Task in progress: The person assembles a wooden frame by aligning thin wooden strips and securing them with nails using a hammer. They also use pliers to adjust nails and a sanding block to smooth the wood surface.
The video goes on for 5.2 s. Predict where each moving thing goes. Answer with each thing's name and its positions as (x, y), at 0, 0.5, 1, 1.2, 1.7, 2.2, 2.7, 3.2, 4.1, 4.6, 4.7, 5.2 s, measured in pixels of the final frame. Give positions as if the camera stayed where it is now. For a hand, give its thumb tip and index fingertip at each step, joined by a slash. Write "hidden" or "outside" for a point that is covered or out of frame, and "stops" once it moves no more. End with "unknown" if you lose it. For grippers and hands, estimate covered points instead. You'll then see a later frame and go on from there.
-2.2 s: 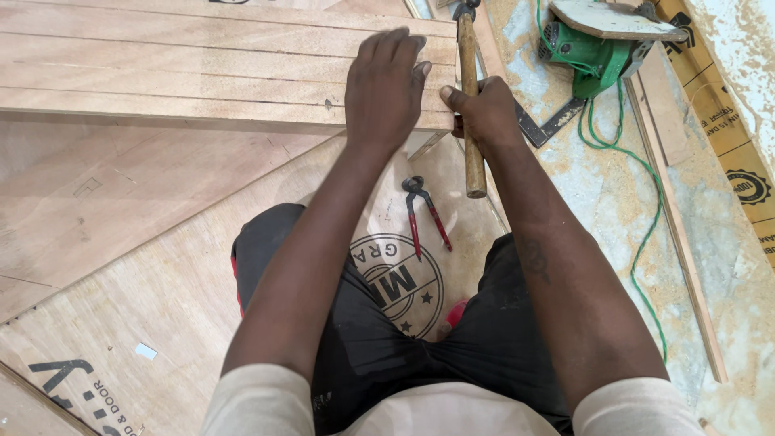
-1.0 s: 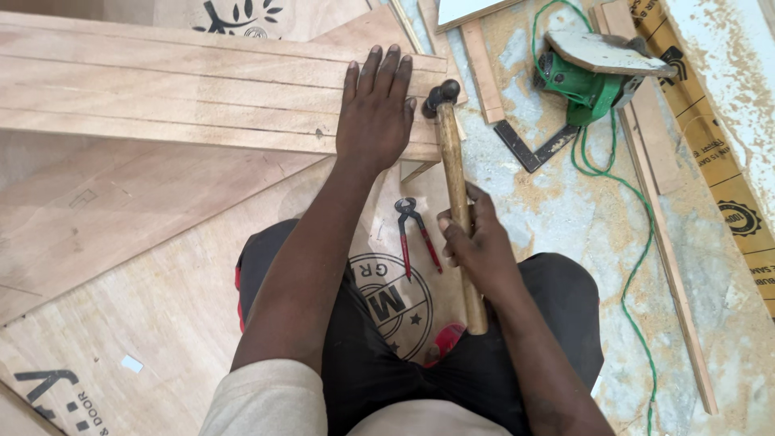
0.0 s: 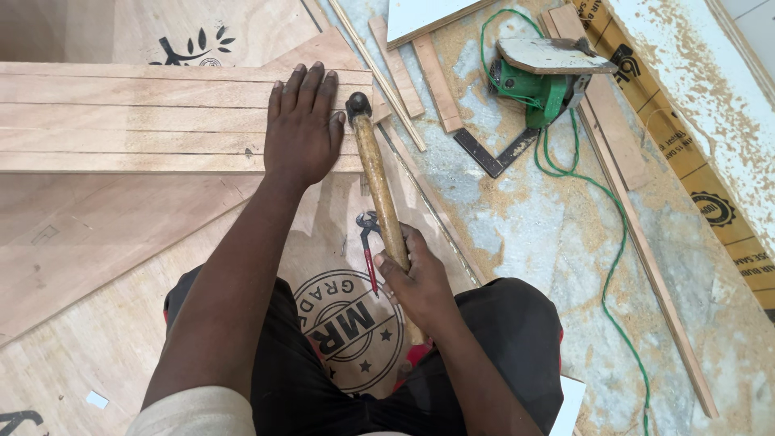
wooden-handled ball-peen hammer: (383, 208) (420, 214) (406, 214) (391, 211) (402, 190) (401, 188) (399, 189) (429, 163) (527, 222) (391, 188) (390, 188) (443, 199)
right hand: (379, 257)/(393, 227) (436, 225)/(413, 222) (407, 283)/(422, 216) (401, 279)/(412, 214) (399, 244)/(418, 192) (393, 241)/(413, 214) (389, 238)/(406, 226) (395, 241)/(416, 229) (407, 249)/(425, 229) (379, 237)/(396, 212) (378, 237)/(392, 213) (397, 285)/(417, 254)

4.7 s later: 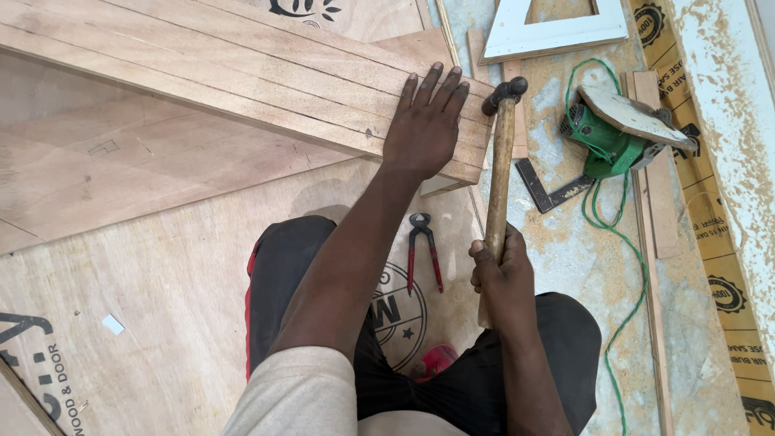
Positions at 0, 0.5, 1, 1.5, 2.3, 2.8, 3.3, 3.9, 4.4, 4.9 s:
wooden-handled ball-peen hammer: (498, 200) (563, 225) (493, 233) (494, 223) (493, 219) (492, 218) (485, 219) (497, 229) (476, 253) (444, 259)
left hand: (455, 116)/(462, 83) (453, 116)/(462, 82) (457, 113)/(465, 81) (445, 172)/(445, 163) (392, 238)/(391, 234) (385, 258)/(387, 255) (557, 107)/(576, 55) (466, 108)/(468, 68) stops
right hand: (476, 243)/(488, 224) (494, 294)/(515, 269) (473, 278)/(493, 253) (474, 276)/(491, 259) (478, 275)/(497, 256) (479, 276)/(498, 259) (475, 275)/(490, 261) (479, 272)/(479, 264) (463, 272)/(468, 281) (445, 288)/(460, 283)

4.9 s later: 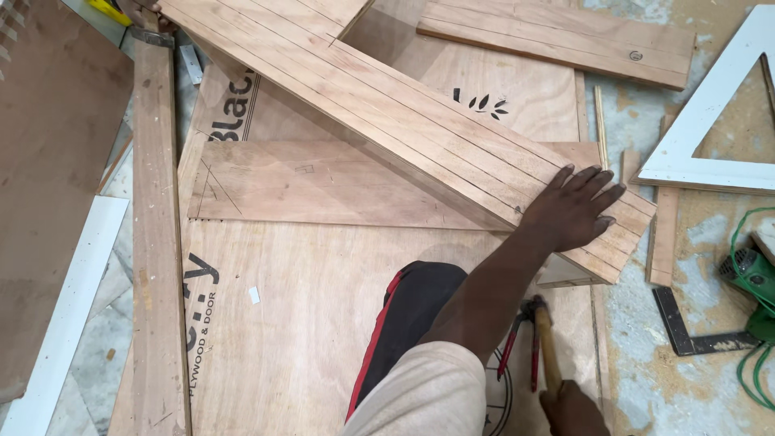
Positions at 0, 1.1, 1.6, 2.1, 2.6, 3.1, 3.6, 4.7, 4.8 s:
wooden-handled ball-peen hammer: (549, 361) (496, 362) (504, 363) stops
right hand: (543, 391)/(561, 395) (492, 381)/(499, 386) (494, 370)/(493, 380) (496, 376)/(491, 370) stops

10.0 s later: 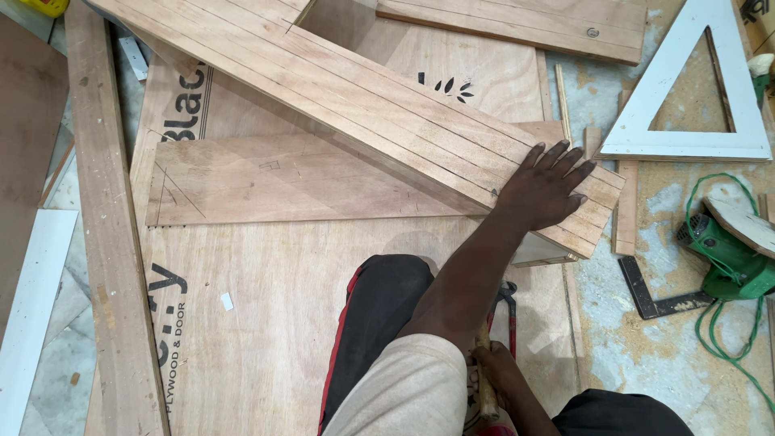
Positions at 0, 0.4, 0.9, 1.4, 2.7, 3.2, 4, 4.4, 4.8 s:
wooden-handled ball-peen hammer: (483, 350) (483, 349) (480, 342) (474, 344) (696, 283) (629, 251) (628, 246) (629, 250) (627, 253)
left hand: (583, 199)/(589, 162) (583, 199)/(590, 162) (579, 195)/(587, 158) (573, 196)/(578, 160) (577, 252)/(601, 192) (576, 252)/(602, 195) (583, 259)/(570, 244) (591, 255)/(580, 243) (589, 257)/(573, 249)
right hand: (472, 350)/(473, 352) (472, 350)/(472, 354) (471, 347)/(471, 350) (464, 346)/(465, 347) (637, 300)/(657, 294) (601, 245)/(615, 251) (607, 236)/(615, 238) stops

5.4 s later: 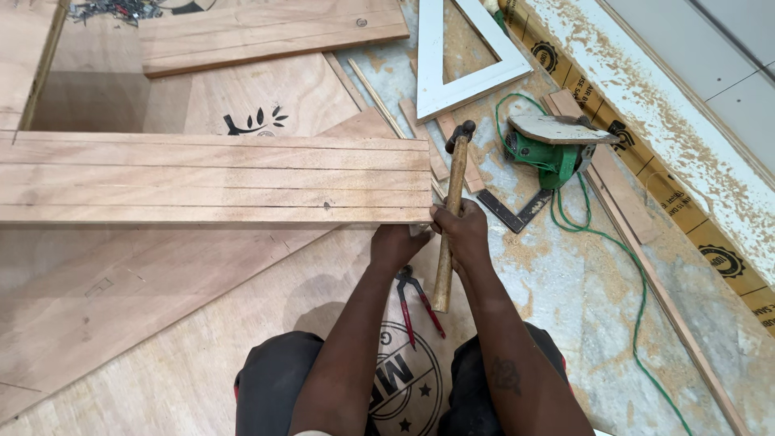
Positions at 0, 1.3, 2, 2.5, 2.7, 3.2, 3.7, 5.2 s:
wooden-handled ball-peen hammer: (452, 212) (443, 215) (449, 218) (448, 220) (447, 223) (451, 221) (450, 218) (435, 251)
red-handled pincers: (415, 302) (404, 304) (350, 318) (276, 303) (87, 193) outside hidden hidden
left hand: (430, 238)/(416, 217) (404, 330)/(421, 318) (358, 311)/(359, 301) (294, 305)/(296, 299) (99, 204)/(115, 185) (316, 217)/(302, 180) (394, 175)/(380, 142) (387, 182)/(379, 151)
right hand: (431, 207)/(439, 205) (426, 213)/(435, 209) (432, 210)/(438, 212) (431, 214)/(434, 214) (431, 216)/(435, 217) (434, 214)/(438, 215) (431, 210)/(435, 213) (431, 240)/(427, 234)

